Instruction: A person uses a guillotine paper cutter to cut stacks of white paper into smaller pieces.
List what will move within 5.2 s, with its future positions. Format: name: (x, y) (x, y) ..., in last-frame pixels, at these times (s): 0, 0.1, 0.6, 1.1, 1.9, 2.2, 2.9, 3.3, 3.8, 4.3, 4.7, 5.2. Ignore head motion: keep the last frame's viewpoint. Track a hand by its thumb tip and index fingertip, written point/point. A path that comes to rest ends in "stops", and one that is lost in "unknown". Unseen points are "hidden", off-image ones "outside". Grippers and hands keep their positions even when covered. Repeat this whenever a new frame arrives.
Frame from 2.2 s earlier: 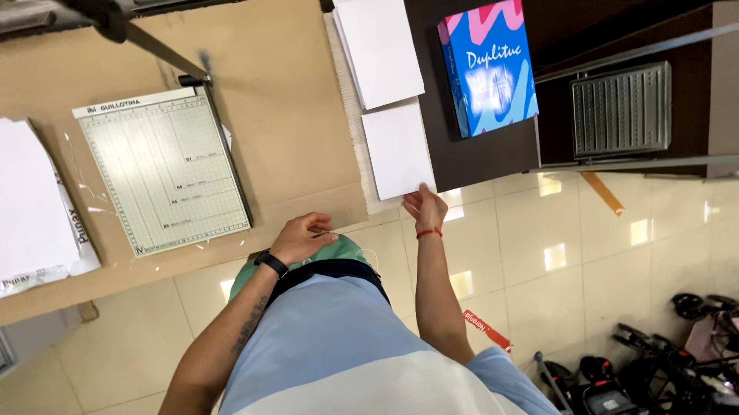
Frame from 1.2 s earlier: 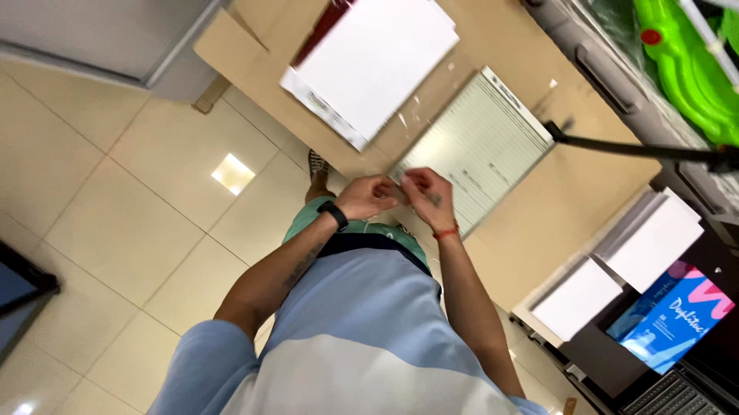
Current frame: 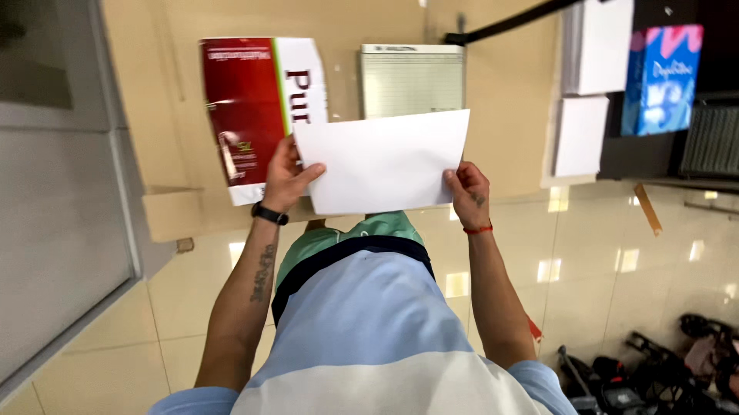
white paper sheets: (383, 161) (412, 158) (448, 106) (458, 103) (452, 105) (455, 103) (449, 105) (449, 106) (446, 107) (460, 100) stops
guillotine blade lever: (525, 17) (525, 17) (525, 17) (525, 17) (525, 17) (525, 17) (525, 17) (525, 17) (525, 17) (525, 17) outside (455, 134)
left hand: (326, 167)/(300, 128) (359, 155)/(341, 122) (426, 116)/(423, 92) (440, 114)/(424, 84) unknown
right hand: (446, 170)/(445, 167) (468, 164)/(467, 162) (492, 121)/(491, 121) (497, 115)/(500, 122) (496, 115)/(495, 118) (495, 115)/(494, 119) (489, 115)/(488, 115) (489, 114)/(489, 115) (488, 116)/(486, 117) (514, 104)/(520, 108) outside (463, 203)/(470, 204)

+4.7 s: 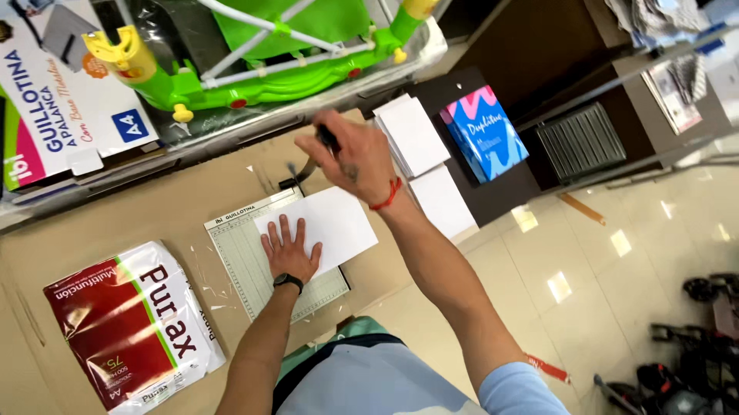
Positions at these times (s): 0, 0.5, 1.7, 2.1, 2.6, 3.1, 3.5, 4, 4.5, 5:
white paper sheets: (318, 233) (318, 234) (297, 242) (297, 247) (330, 224) (362, 233) (396, 268) (410, 248) (444, 222) (446, 201)
guillotine blade lever: (320, 150) (336, 257) (305, 148) stops
cut half of white paper: hidden hidden (348, 230) (348, 230) (355, 213) hidden hidden hidden hidden hidden
left hand: (322, 242)/(303, 216) (321, 247)/(307, 223) (321, 243)/(306, 219) (331, 256)/(306, 226) (355, 229)/(333, 204) (367, 236)/(360, 213) (387, 274)/(389, 243) (379, 237)/(379, 228) (406, 220)/(402, 209) (407, 239)/(404, 234)
right hand: (302, 146)/(318, 131) (361, 323)/(372, 319) (354, 167)/(323, 191) (334, 216)/(328, 217) (357, 243)/(357, 246) (398, 270)/(402, 286) (414, 288)/(415, 287) (441, 257)/(440, 254) (460, 241)/(460, 241) (459, 225)/(458, 228)

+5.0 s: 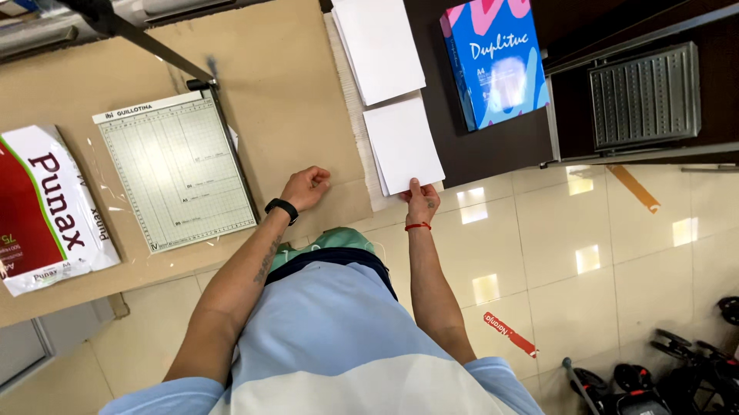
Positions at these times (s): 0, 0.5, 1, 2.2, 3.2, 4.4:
left hand: (328, 183)/(330, 176) (325, 211)/(327, 204) (204, 245)/(209, 235) (24, 264)/(18, 251) outside outside
right hand: (415, 179)/(414, 181) (415, 186)/(416, 189) (297, 191)/(298, 192) (66, 256)/(72, 247) (48, 240)/(74, 228) (127, 397)/(155, 380)

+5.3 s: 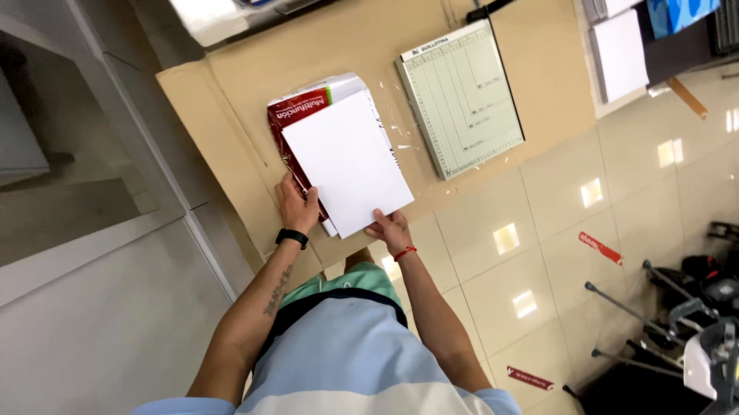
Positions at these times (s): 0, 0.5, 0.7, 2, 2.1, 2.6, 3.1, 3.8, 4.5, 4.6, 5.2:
white paper sheets: hidden hidden hidden hidden hidden (345, 160) (343, 157) (342, 155) (343, 152) (344, 154) (363, 155)
left hand: (315, 189)/(290, 171) (316, 205)/(299, 193) (327, 222)/(321, 219) (356, 227)/(342, 226) (356, 226)/(342, 226) (356, 214)/(346, 215) (356, 217)/(339, 216) (357, 212)/(341, 207) (375, 204)/(345, 210) (377, 199)/(351, 203) (346, 208)/(341, 200)
right hand: (375, 206)/(376, 206) (365, 224)/(368, 224) (357, 229)/(352, 212) (364, 200)/(368, 194) (364, 204)/(368, 197) (364, 216)/(356, 196) (366, 211)/(360, 197) (363, 217)/(354, 192) (365, 202)/(352, 186) (370, 203)/(352, 187) (390, 151)/(381, 138)

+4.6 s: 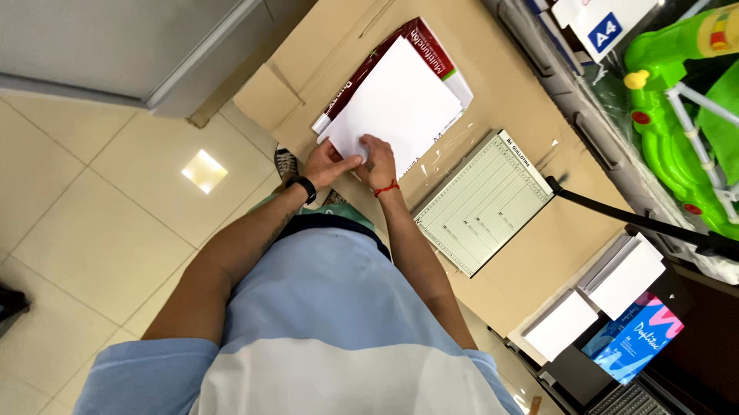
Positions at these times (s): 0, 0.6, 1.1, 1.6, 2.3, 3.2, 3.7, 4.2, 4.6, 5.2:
white paper sheets: (393, 110) (403, 125) (440, 195) (501, 245) (506, 217) (489, 228) (511, 234) (519, 231) stops
left hand: (364, 157)/(346, 138) (344, 126)/(350, 118) (394, 154)/(415, 162) (478, 203)/(494, 211) (489, 203)/(489, 194) (481, 201)/(479, 186) (498, 206)/(521, 192) (509, 216)/(519, 191) (507, 216)/(516, 190) (510, 218)/(521, 194)
right hand: (351, 160)/(360, 136) (414, 153)/(424, 137) (462, 225)/(486, 216) (499, 268)/(514, 265) (516, 245)/(525, 240) (502, 262)/(505, 263) (521, 260)/(522, 260) (533, 257)/(531, 257) (535, 257)/(530, 256) (529, 257)/(526, 256)

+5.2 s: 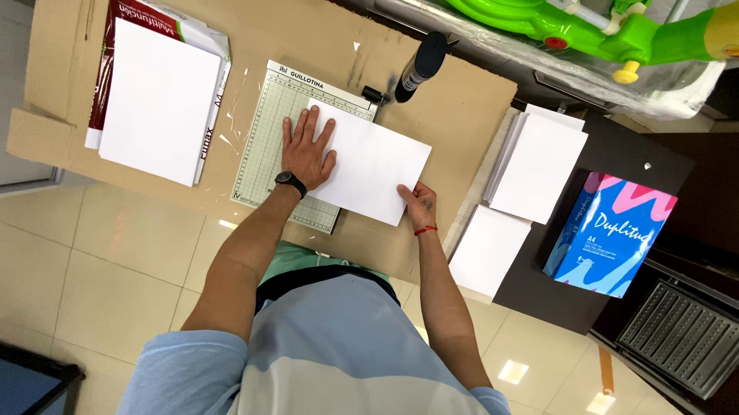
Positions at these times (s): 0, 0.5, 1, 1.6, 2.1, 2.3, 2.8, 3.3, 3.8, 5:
guillotine blade lever: (410, 81) (410, 81) (410, 81) (345, 192) (358, 185) (361, 185) (369, 173) (411, 77) stops
white paper sheets: (361, 163) (353, 165) (339, 167) (332, 159) (306, 140) (309, 139) (317, 144) (321, 158) (369, 180) (300, 173)
cut half of white paper: hidden hidden hidden hidden (394, 173) (394, 173) (394, 173) (394, 173) (403, 173) (303, 174)
left hand: (335, 150)/(333, 118) (335, 151)/(342, 124) (347, 168)/(351, 131) (340, 172)/(346, 136) (340, 171)/(351, 137) (340, 174)/(351, 140) (345, 175)/(355, 139) (348, 178)/(354, 139) (381, 199)/(383, 162) (163, 195)/(161, 185)
right hand: (396, 184)/(398, 184) (402, 186)/(404, 190) (394, 86)/(455, 63) (303, 263)/(315, 273) (311, 252)/(315, 255) (310, 250)/(318, 255) (385, 207)/(337, 195) (374, 166)/(376, 158) (392, 202)/(394, 201) (165, 174)/(156, 144)

